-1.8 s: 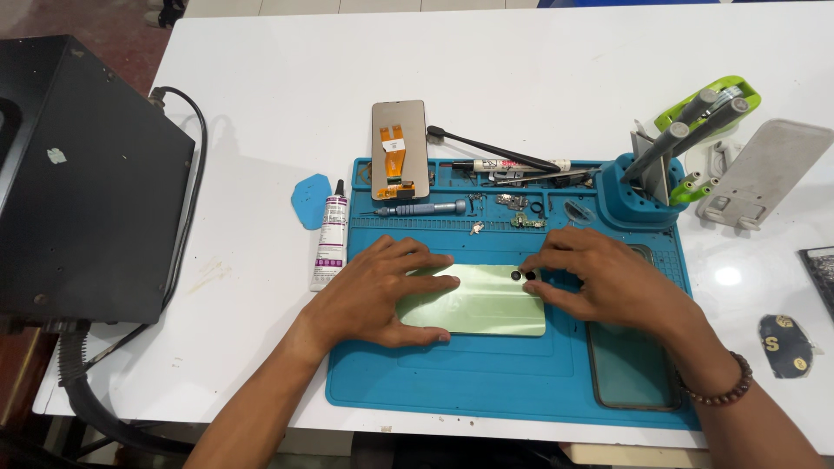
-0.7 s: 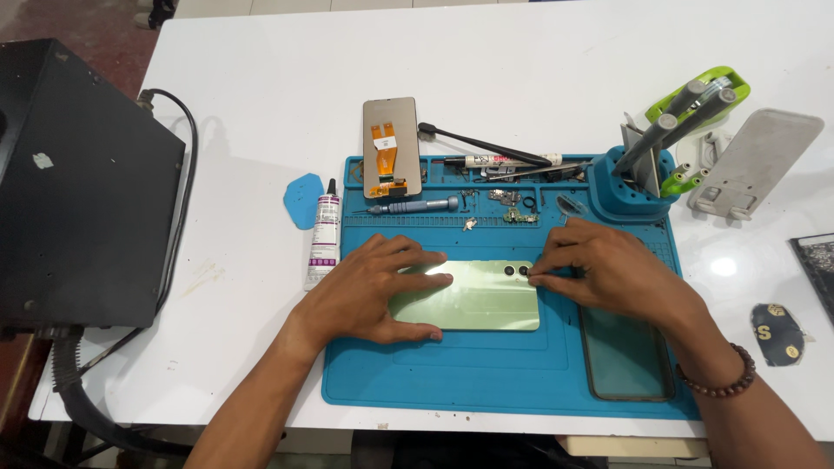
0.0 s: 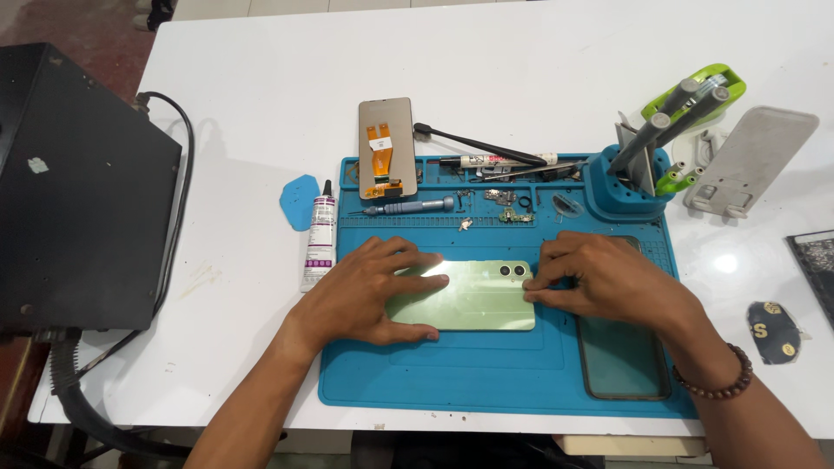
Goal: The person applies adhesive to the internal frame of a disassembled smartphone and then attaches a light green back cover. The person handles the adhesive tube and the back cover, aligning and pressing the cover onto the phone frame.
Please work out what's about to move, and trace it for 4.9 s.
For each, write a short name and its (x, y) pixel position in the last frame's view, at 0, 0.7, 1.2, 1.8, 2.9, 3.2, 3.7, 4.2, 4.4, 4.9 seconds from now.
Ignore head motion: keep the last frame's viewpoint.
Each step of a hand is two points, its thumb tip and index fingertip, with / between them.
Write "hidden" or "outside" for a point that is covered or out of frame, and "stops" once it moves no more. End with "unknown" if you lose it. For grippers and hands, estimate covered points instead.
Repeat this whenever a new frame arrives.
left hand: (434, 341)/(444, 286) (437, 340)/(444, 286) (439, 340)/(446, 284) (436, 335)/(445, 283) (436, 325)/(441, 271) (417, 273)/(415, 261) (432, 292)/(431, 279) (432, 280)/(440, 246) (432, 271)/(432, 228) (423, 265)/(428, 259)
right hand: (531, 303)/(526, 288) (535, 315)/(531, 297) (533, 329)/(525, 313) (508, 340)/(491, 269) (491, 341)/(464, 260) (493, 342)/(489, 254) (478, 326)/(483, 268) (478, 273)/(480, 273) (480, 280)/(479, 275) (480, 289)/(472, 265)

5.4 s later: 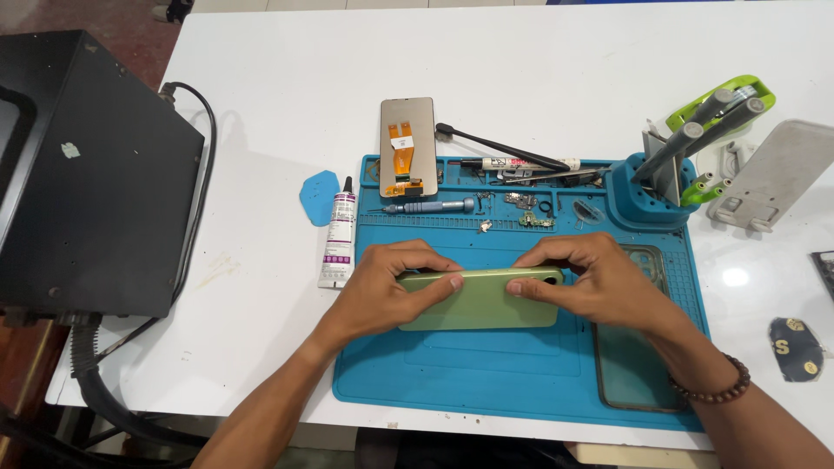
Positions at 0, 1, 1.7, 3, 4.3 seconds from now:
left hand: (457, 285)/(459, 276) (474, 291)/(476, 276) (470, 280)/(473, 283) (481, 292)/(482, 284) (475, 291)/(475, 294)
right hand: (515, 291)/(514, 284) (523, 266)/(517, 260) (535, 251)/(520, 244) (520, 256)/(534, 244) (537, 240)/(533, 247)

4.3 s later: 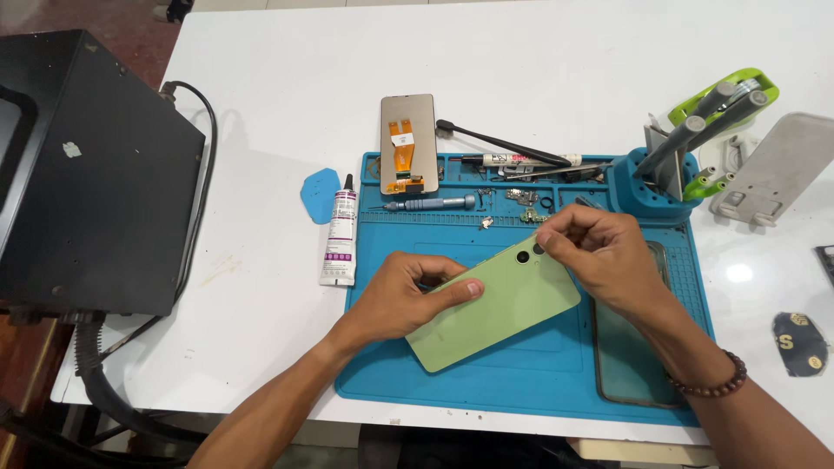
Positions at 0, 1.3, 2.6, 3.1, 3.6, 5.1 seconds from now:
light green smartphone: (493, 304) (480, 298) (475, 281) (482, 265) (499, 296) (473, 267)
left hand: (478, 289)/(479, 291) (481, 306)/(482, 298) (473, 283)/(480, 273) (461, 262)/(481, 257) (473, 282)/(483, 295) (481, 258)/(483, 240)
right hand: (542, 237)/(538, 245) (528, 258)/(515, 253) (537, 238)/(509, 244) (522, 272)/(508, 240) (525, 264)/(521, 249) (518, 276)/(504, 266)

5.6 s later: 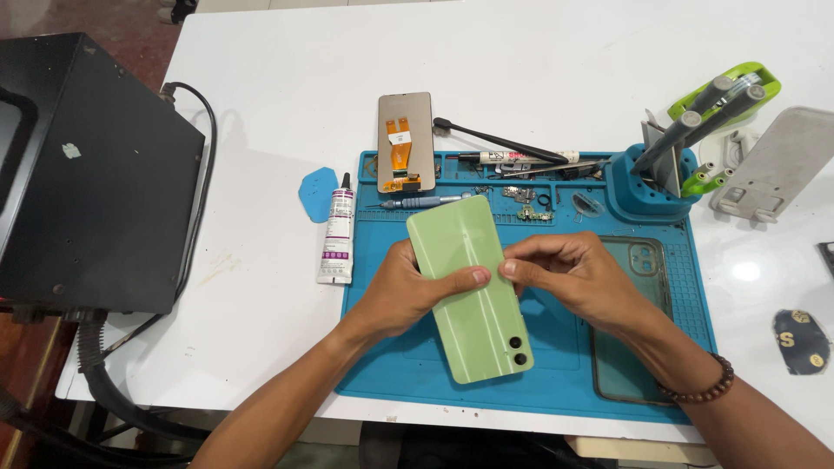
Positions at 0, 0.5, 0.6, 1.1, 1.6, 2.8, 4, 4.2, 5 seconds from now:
light green smartphone: (470, 289) (473, 301) (474, 305) (474, 314) (478, 324) (469, 307) (457, 304) (458, 303) (489, 302)
left hand: (481, 277)/(483, 257) (485, 288)/(491, 263) (487, 290)/(492, 267) (487, 299)/(494, 271) (494, 308)/(496, 293) (485, 285)/(493, 275) (487, 299)/(481, 251) (488, 299)/(479, 250) (488, 301)/(492, 278)
right hand: (510, 269)/(495, 267) (526, 276)/(504, 262) (522, 276)/(504, 267) (521, 280)/(499, 234) (518, 248)/(510, 258) (524, 238)/(510, 227) (532, 255)/(510, 232) (519, 260)/(504, 243) (515, 254)/(509, 245)

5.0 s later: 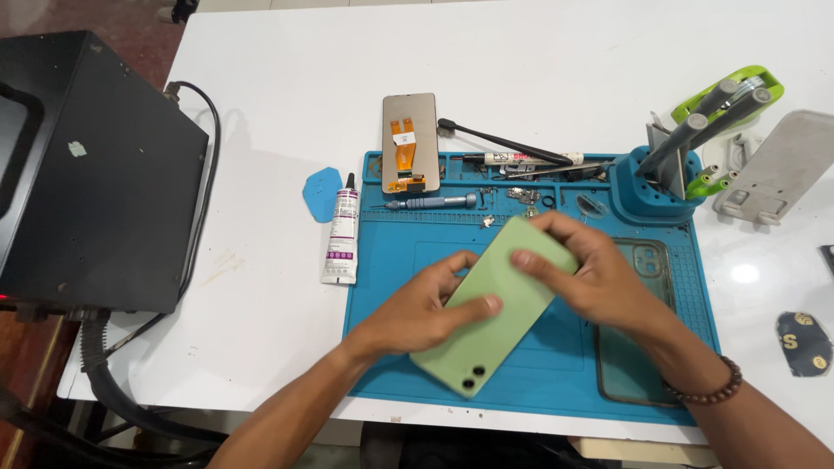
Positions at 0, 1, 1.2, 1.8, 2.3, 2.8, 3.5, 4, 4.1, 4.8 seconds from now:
light green smartphone: (493, 306) (505, 292) (503, 291) (497, 297) (492, 295) (482, 295) (479, 293) (478, 289) (482, 298) (461, 234)
left hand: (492, 306)/(496, 283) (481, 275)/(494, 276) (481, 275)/(492, 283) (481, 281)/(491, 275) (467, 276)/(479, 282) (461, 271)/(470, 284) (470, 296)/(474, 275) (470, 308)/(470, 288) (474, 318)/(474, 292) (463, 257)/(473, 244)
right hand: (520, 260)/(513, 250) (526, 227)/(534, 242) (544, 218)/(533, 238) (535, 227)/(526, 245) (541, 233)/(522, 242) (548, 238)/(524, 244) (546, 251)/(527, 253) (553, 232)/(523, 241) (535, 262)/(513, 253) (515, 284)/(515, 255)

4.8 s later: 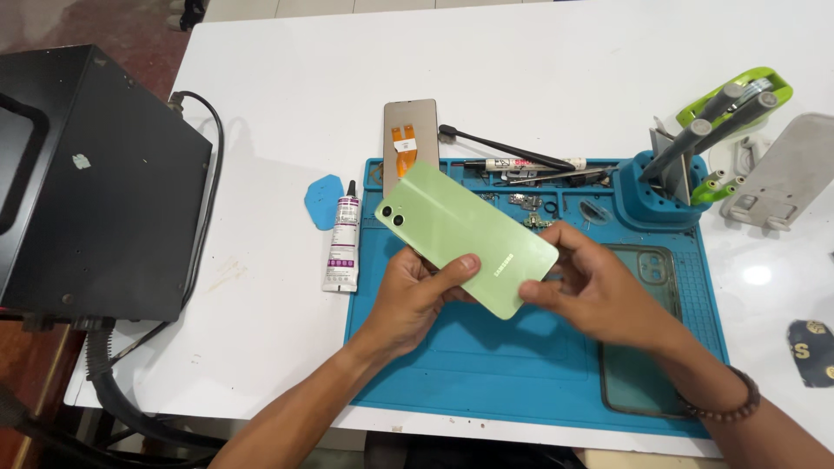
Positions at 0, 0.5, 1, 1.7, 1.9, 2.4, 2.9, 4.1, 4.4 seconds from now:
light green smartphone: (467, 238) (484, 271) (477, 268) (477, 266) (474, 263) (476, 266) (477, 267) (468, 268) (467, 267)
left hand: (468, 262)/(478, 249) (478, 275)/(496, 266) (481, 277)/(495, 267) (488, 278)/(494, 266) (482, 279)/(490, 265) (477, 276)/(488, 260) (480, 278)/(490, 264) (462, 273)/(478, 261) (462, 274)/(476, 258)
right hand: (521, 289)/(521, 259) (511, 320)/(502, 309) (498, 343)/(494, 321) (495, 343)/(484, 341) (493, 342)/(481, 345) (518, 329)/(514, 328) (499, 336)/(483, 343) (524, 325)/(532, 306) (522, 327)/(528, 303)

